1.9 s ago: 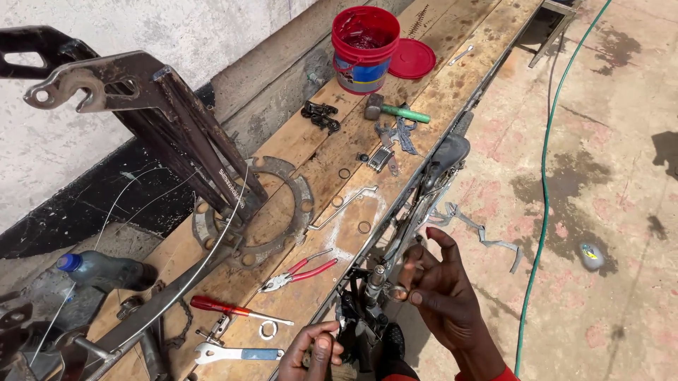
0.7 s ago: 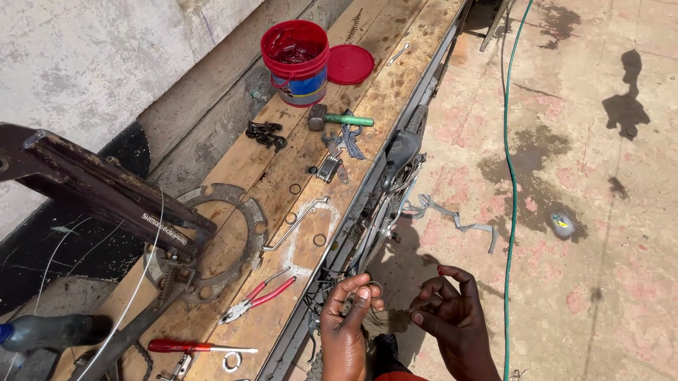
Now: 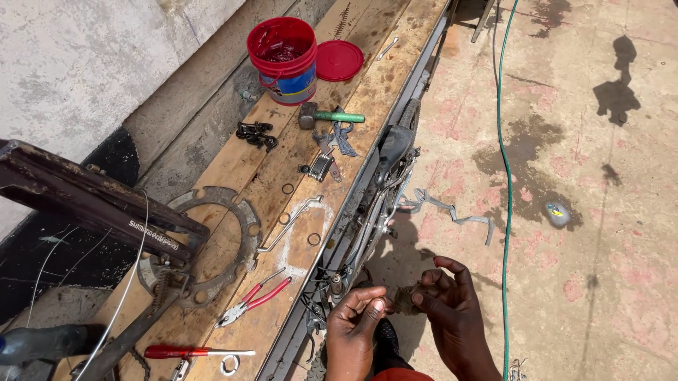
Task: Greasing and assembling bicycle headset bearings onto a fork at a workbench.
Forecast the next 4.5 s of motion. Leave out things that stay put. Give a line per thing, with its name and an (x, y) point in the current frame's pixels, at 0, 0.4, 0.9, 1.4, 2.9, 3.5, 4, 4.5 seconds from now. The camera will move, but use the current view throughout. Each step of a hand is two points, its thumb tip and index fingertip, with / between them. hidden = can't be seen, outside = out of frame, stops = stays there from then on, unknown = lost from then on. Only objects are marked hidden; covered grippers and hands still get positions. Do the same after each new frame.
small metal headset bearing ring: (386, 305) (389, 305) (381, 302) (387, 304) (354, 291) (347, 291) (346, 284) (358, 287)
dirty brown rag: (407, 300) (402, 305) (389, 302) (401, 302) (369, 296) (363, 298) (362, 305) (369, 290)
left hand: (381, 300)/(384, 290) (383, 301)/(388, 292) (375, 300)/(377, 291) (383, 305)/(386, 296) (346, 291)/(351, 285) (335, 290)/(339, 283) (339, 283)/(342, 276) (353, 287)/(360, 279)
right hand: (417, 298)/(437, 263) (396, 318)/(421, 273) (385, 312)/(405, 279) (397, 303)/(414, 283) (371, 290)/(394, 247) (368, 296)/(379, 258) (364, 296)/(384, 260) (365, 285)/(389, 247)

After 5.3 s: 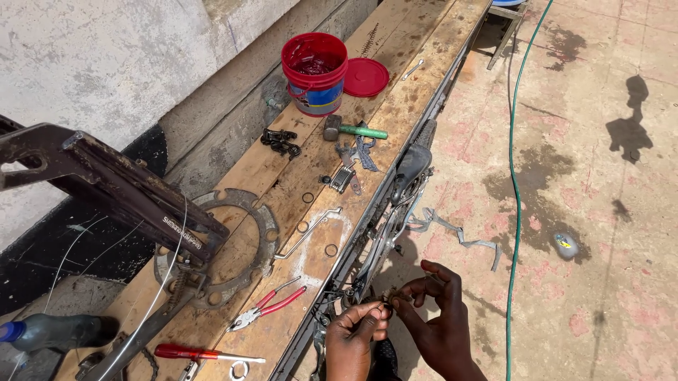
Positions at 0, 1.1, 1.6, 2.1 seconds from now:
small metal headset bearing ring: (383, 308) (394, 307) (384, 310) (346, 312)
dirty brown rag: (395, 297) (404, 302) (396, 315) (390, 326)
left hand: (378, 312)/(383, 304) (391, 314)/(393, 311) (375, 311)/(379, 307) (343, 318)/(346, 308)
right hand: (398, 301)/(422, 267) (399, 305)/(420, 277) (393, 318)/(411, 288) (393, 319)/(416, 281)

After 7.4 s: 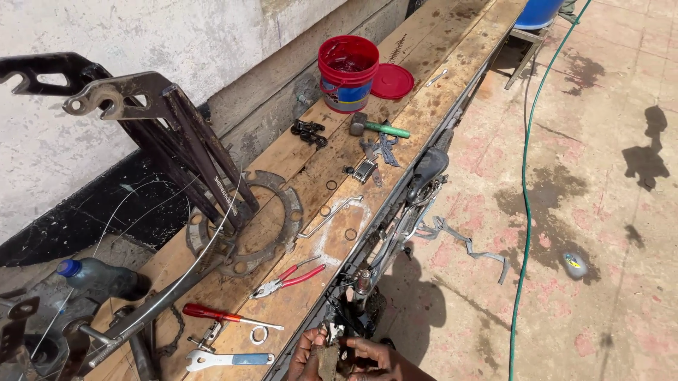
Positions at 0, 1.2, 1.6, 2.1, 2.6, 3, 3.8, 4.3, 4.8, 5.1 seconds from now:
small metal headset bearing ring: hidden hidden hidden (410, 323) (400, 325) (392, 306) (368, 270) stops
dirty brown rag: (329, 361) (433, 345) (452, 355) hidden hidden hidden hidden hidden hidden hidden
left hand: (319, 334)/(325, 333) (337, 344)/(342, 340) (361, 329)/(367, 321) (403, 320)/(405, 323) (390, 324)/(396, 327) (353, 295)/(342, 291) (317, 265)/(292, 259) stops
right hand: (358, 370)/(347, 337) (442, 336)/(440, 323) (471, 327)/(475, 359) (412, 349)/(418, 311) (397, 335)/(396, 323) (395, 300)/(392, 300) (368, 267)/(369, 267) (364, 278)/(365, 270) (362, 282)/(363, 272) (366, 277)/(365, 270)

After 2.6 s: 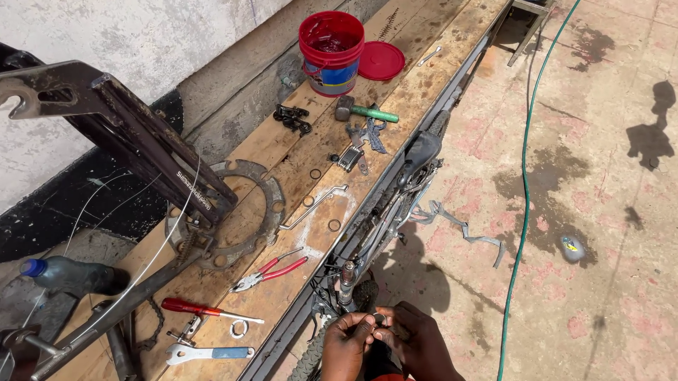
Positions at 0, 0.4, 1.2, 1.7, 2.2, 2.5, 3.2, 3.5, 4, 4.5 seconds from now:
small metal headset bearing ring: (379, 319) (373, 298) (352, 261) (349, 262) stops
left hand: (371, 317)/(376, 320) (332, 289)/(322, 284) (298, 257)/(273, 251) stops
right hand: (375, 330)/(375, 316) (376, 293)/(374, 293) (352, 257)/(354, 257) (348, 269)/(349, 260) (345, 273)/(348, 262) (350, 268)/(350, 260) (353, 273)/(348, 258) (351, 278)/(348, 252) (357, 283)/(352, 263) (348, 278)/(346, 267)

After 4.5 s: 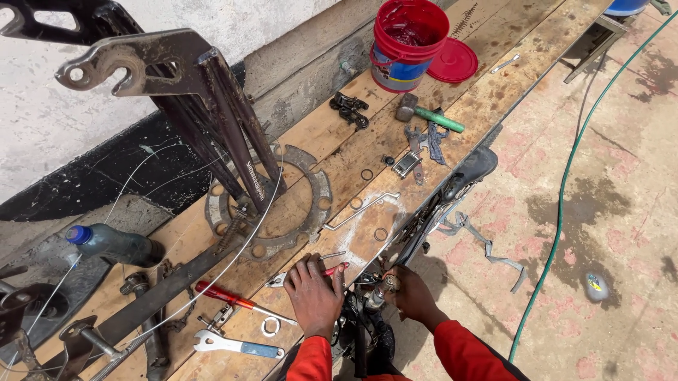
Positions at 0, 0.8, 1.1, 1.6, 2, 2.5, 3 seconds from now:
small metal headset bearing ring: (390, 284) (381, 295) stops
right hand: (385, 295)/(384, 282) (405, 307)/(396, 295) (398, 326)/(384, 297) (377, 326)/(378, 289) (377, 319)/(378, 302) (398, 298)/(383, 280) (402, 307)/(392, 286)

